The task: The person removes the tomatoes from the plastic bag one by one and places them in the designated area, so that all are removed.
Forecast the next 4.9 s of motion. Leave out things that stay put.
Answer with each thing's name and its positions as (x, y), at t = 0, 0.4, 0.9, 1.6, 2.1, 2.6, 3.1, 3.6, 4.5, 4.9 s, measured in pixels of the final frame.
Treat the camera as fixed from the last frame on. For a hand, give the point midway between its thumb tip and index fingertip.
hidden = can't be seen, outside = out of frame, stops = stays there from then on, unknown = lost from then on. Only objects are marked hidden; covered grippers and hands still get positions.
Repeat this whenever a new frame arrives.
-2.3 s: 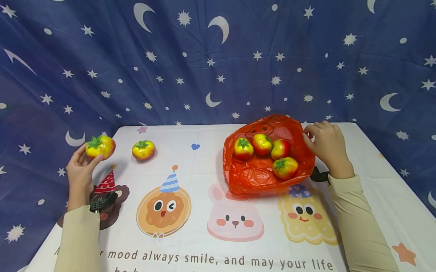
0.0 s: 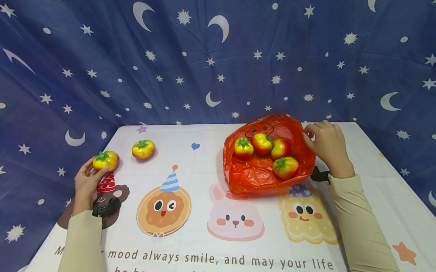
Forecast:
left hand: (100, 160) (100, 161) (100, 162) (99, 163) (97, 162) (94, 160) (85, 152) (94, 140) (148, 119) (174, 118)

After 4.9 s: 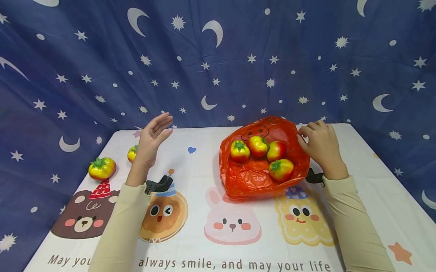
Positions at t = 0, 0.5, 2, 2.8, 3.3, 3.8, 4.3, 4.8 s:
left hand: (169, 122) (194, 118) (240, 134) (244, 130) (247, 131) (240, 134) (238, 139) (238, 143)

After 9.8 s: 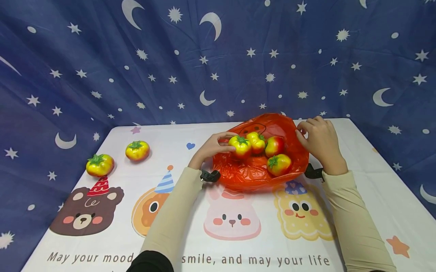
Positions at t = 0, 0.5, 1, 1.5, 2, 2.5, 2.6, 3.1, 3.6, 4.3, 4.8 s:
yellow-red tomato: (240, 146) (236, 140) (230, 133) (220, 127) (209, 127) (201, 129) (199, 129) (193, 130) (190, 133) (190, 136) (188, 137)
left hand: (236, 142) (231, 137) (225, 130) (214, 125) (204, 125) (195, 126) (194, 126) (188, 128) (185, 130) (185, 135) (184, 136)

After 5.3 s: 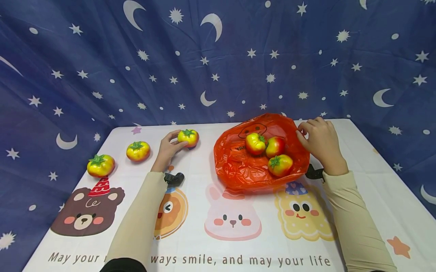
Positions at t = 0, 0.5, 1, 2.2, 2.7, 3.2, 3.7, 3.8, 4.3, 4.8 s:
left hand: (184, 137) (183, 138) (183, 138) (182, 137) (178, 136) (175, 134) (174, 132) (174, 131) (176, 127) (189, 121)

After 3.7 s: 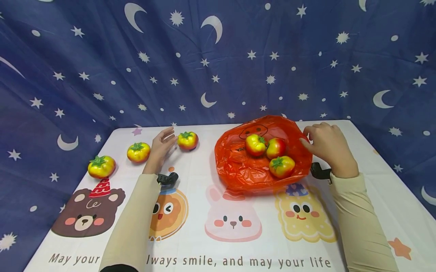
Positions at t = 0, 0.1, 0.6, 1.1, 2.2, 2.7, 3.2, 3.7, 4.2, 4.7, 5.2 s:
left hand: (174, 133) (174, 133) (176, 128) (189, 123) (243, 123) (255, 128) (262, 136) (267, 146) (269, 153) (271, 157) (273, 161)

